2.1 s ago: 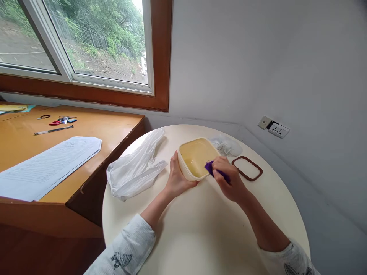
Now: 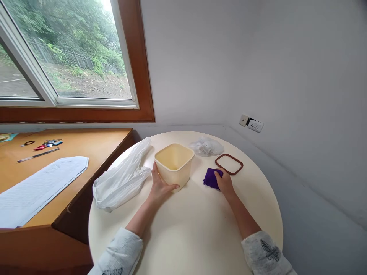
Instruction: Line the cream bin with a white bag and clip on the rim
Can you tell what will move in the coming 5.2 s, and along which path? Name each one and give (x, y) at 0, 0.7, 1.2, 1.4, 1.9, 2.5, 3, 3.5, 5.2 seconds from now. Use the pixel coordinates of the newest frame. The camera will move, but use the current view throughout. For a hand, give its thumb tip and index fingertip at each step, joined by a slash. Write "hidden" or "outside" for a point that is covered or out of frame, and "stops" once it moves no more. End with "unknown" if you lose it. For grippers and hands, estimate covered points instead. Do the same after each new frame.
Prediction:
cream plastic bin: (174, 166) (178, 166) (184, 164) (187, 166) stops
purple cloth: (212, 179) (213, 184) (241, 195) (244, 192) (250, 192) stops
left hand: (179, 183)/(156, 159) (177, 183)/(165, 166) (176, 182)/(168, 173) (176, 183)/(170, 176) (174, 184)/(173, 176) (149, 163)/(146, 153) (140, 165)/(128, 151) (140, 167)/(130, 153) unknown
right hand: (216, 171)/(214, 170) (214, 174)/(213, 172) (235, 182)/(236, 185) (241, 179)/(242, 181) (206, 176)/(209, 178) (201, 172)/(203, 174) (201, 172)/(203, 174) (201, 172)/(203, 174) (204, 168)/(206, 170)

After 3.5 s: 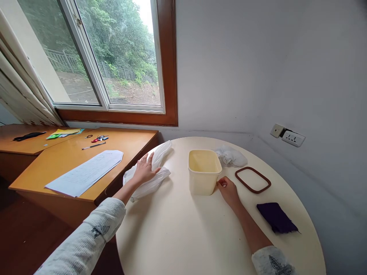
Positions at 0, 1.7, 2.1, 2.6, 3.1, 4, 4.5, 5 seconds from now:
large white plastic bag: (149, 175) hidden hidden hidden (166, 177) (237, 92) (217, 138) (205, 149)
right hand: (218, 182)/(219, 184) (221, 178)/(223, 181) (236, 176)/(236, 174) (135, 225)/(159, 168) (175, 194)/(170, 191) (265, 65)/(258, 74) (223, 119)/(223, 122) (207, 145)/(205, 144)

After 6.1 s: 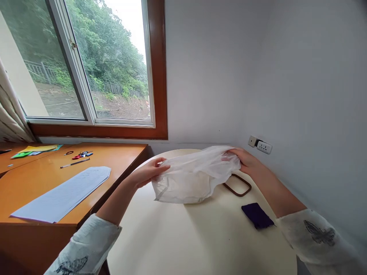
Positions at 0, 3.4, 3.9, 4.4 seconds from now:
cream plastic bin: (196, 186) (195, 175) (195, 178) (195, 174)
large white plastic bag: (192, 174) (192, 191) stops
left hand: (171, 167)/(172, 167) (197, 190)/(187, 169) (193, 200)/(187, 175) (188, 184)/(180, 165)
right hand: (225, 151)/(223, 152) (193, 193)/(202, 174) (196, 200)/(203, 178) unknown

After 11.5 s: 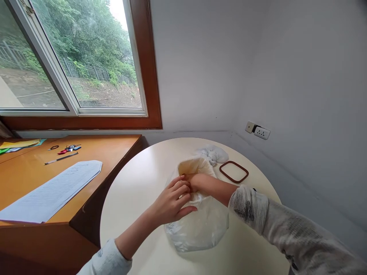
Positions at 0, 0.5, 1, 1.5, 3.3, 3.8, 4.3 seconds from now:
cream plastic bin: (195, 189) (194, 189) (193, 188) (191, 180) (191, 176) stops
large white plastic bag: (197, 214) (197, 214) (195, 212) (197, 201) (191, 197) stops
left hand: (196, 208)/(192, 202) (193, 202)/(187, 202) (192, 199)/(185, 200) (188, 183)/(184, 187) (189, 193)/(171, 166) stops

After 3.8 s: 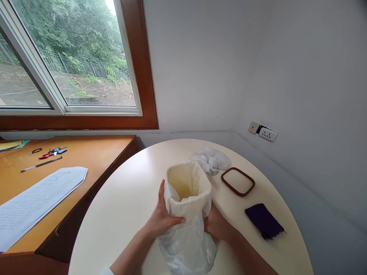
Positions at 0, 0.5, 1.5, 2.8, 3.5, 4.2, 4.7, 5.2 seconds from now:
purple cloth: (264, 221) (264, 221) (264, 221) (264, 221) (264, 221) (264, 221) (263, 211) (240, 157)
brown bin rim: (238, 182) (238, 182) (238, 182) (236, 183) (237, 171) (208, 170) (201, 188) (201, 190)
left hand: (183, 218)/(161, 181) (182, 217)/(162, 180) (179, 207)/(162, 178) (161, 196)/(159, 185) (169, 190)/(177, 181) (184, 172)/(188, 164) (169, 166)/(178, 172) (174, 169)/(181, 180)

